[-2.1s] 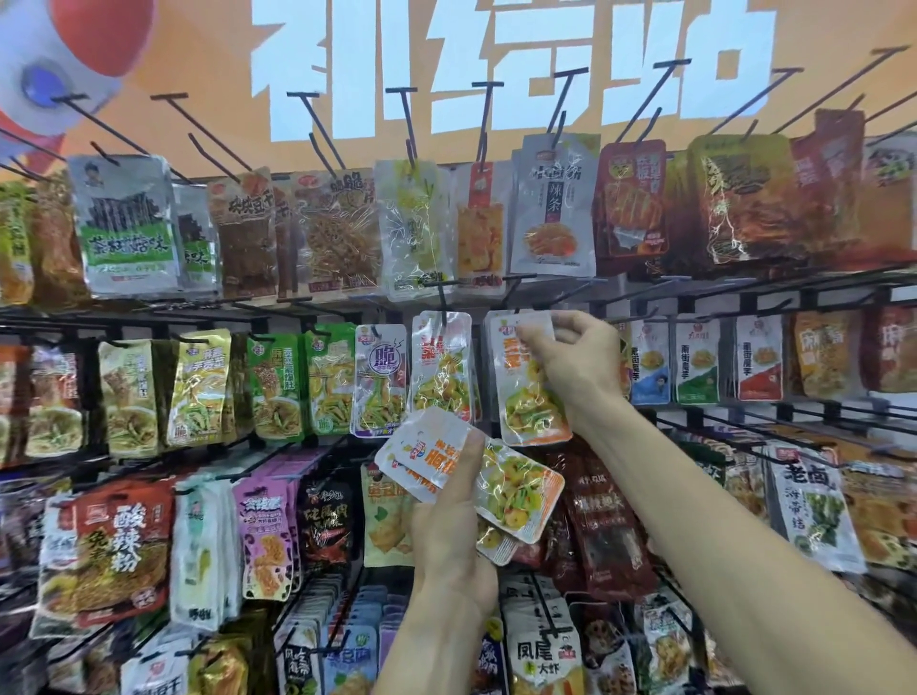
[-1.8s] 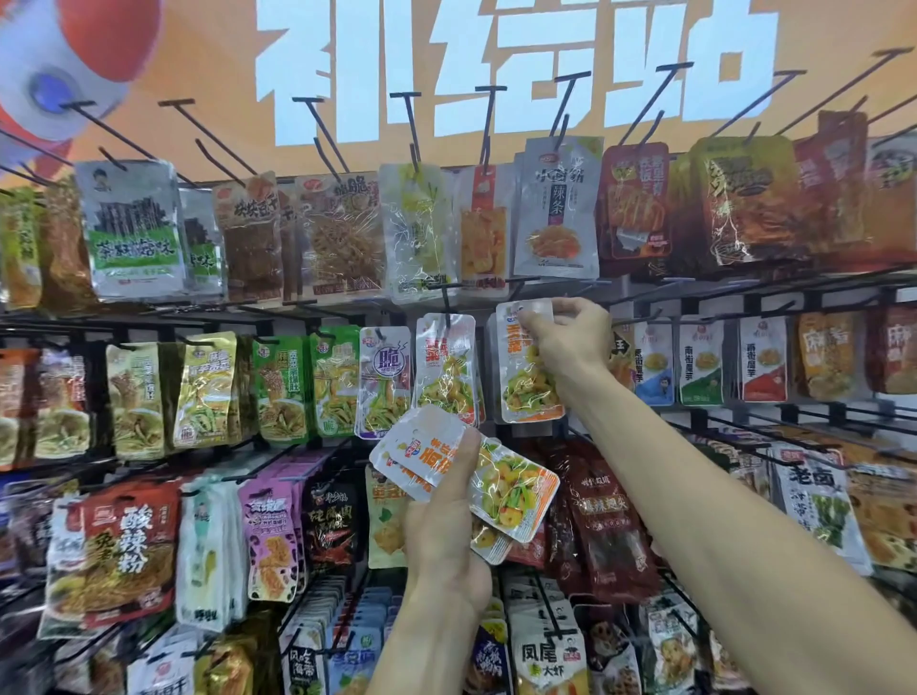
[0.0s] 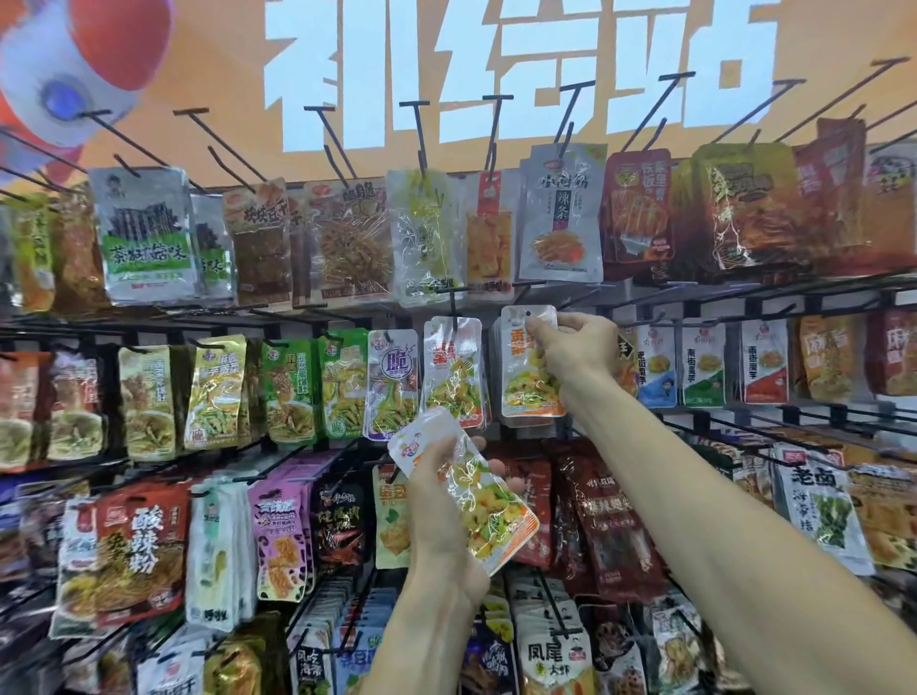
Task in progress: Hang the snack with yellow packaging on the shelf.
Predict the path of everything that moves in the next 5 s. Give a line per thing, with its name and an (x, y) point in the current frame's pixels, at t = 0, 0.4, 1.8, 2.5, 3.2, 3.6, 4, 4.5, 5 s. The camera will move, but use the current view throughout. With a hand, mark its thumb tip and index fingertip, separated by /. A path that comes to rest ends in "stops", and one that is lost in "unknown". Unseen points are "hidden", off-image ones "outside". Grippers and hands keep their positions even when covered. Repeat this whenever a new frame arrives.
stack of white and orange snack packets: (466, 490) (469, 483) (458, 425) (485, 376) (462, 367) (498, 366) (502, 365) (500, 368) (504, 374)
white and orange snack packet: (530, 361) (533, 356) (530, 371) (543, 375) (523, 366) (542, 364) (543, 366) (541, 369) (540, 374)
left hand: (448, 439)/(481, 438) (450, 449)/(496, 439) (460, 384)/(491, 395) (521, 360)/(526, 369) (468, 337)/(482, 349) (506, 345)/(526, 352) (511, 342)/(525, 354) (509, 345)/(520, 347) (507, 346)/(528, 342)
right hand: (525, 319)/(536, 324) (530, 329)/(542, 331) (530, 323)/(530, 340) (534, 324)/(541, 349) (523, 319)/(525, 331) (514, 315)/(525, 331) (536, 323)/(526, 337) (529, 326)/(530, 326) (542, 321)/(557, 330)

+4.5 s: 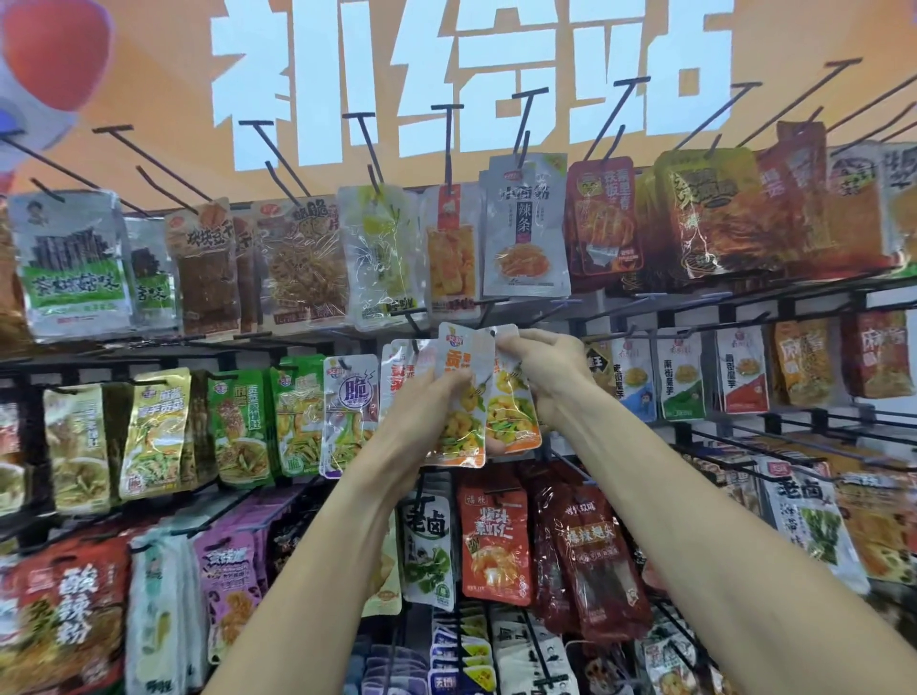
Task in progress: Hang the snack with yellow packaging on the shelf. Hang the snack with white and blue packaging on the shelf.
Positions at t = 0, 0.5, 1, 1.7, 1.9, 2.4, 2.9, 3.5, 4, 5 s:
stack of white and orange snack packets: (461, 394) (465, 401) (501, 404) (503, 391) (505, 395) (498, 392) (503, 390) hidden hidden hidden
left hand: (470, 369)/(483, 371) (467, 370)/(490, 365) (508, 378)/(472, 349) (493, 370)/(478, 318) (495, 370)/(481, 315) (497, 370)/(481, 325) (489, 419)/(482, 349) outside outside outside
right hand: (494, 346)/(496, 346) (508, 341)/(524, 349) (506, 369)/(512, 366) (505, 337)/(500, 322) (509, 342)/(504, 323) (506, 355)/(508, 344) (530, 403)/(539, 386) outside outside outside

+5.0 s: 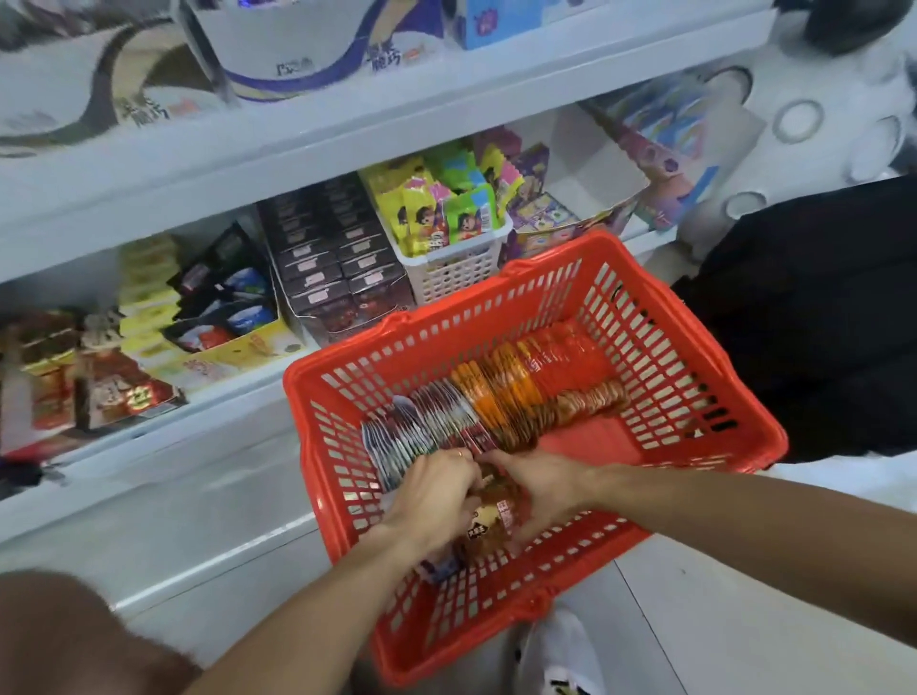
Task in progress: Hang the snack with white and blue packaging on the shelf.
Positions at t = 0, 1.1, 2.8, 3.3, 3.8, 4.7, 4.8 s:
stack of yellow snack packets: (491, 516) (503, 409) hidden hidden hidden hidden hidden
left hand: (477, 487)/(479, 476) (498, 350)/(495, 338) unknown
right hand: (511, 549)/(478, 454) (492, 410)/(472, 416) unknown

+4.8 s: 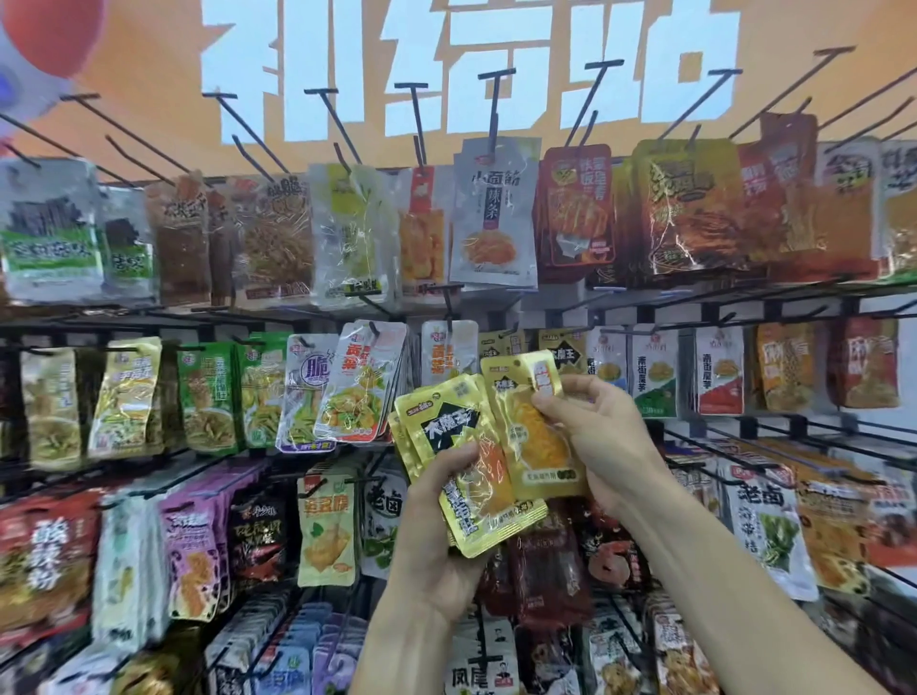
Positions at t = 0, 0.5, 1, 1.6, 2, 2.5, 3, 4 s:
stack of yellow snack packets: (467, 463) (460, 469) (463, 475) (454, 476) (455, 476) (460, 477) (461, 472) (446, 470)
yellow snack packet with red stripe: (534, 424) (525, 373) (503, 359) hidden hidden hidden hidden hidden
yellow snack packet with black label: hidden hidden hidden (527, 386) (521, 375) (522, 375) (513, 374) (524, 370)
left hand: (487, 450)/(505, 442) (480, 457)/(488, 447) (485, 463)/(496, 457) (474, 463)/(488, 459) (476, 463)/(488, 463) (479, 464)/(491, 466) (485, 461)/(496, 456) (469, 460)/(480, 450)
right hand: (535, 398)/(546, 384) (532, 346)/(541, 328) (484, 387)/(511, 389) (537, 364)/(553, 350) (519, 360)/(532, 370) (531, 326)/(536, 338) (525, 335)/(531, 363) (526, 338)/(535, 320)

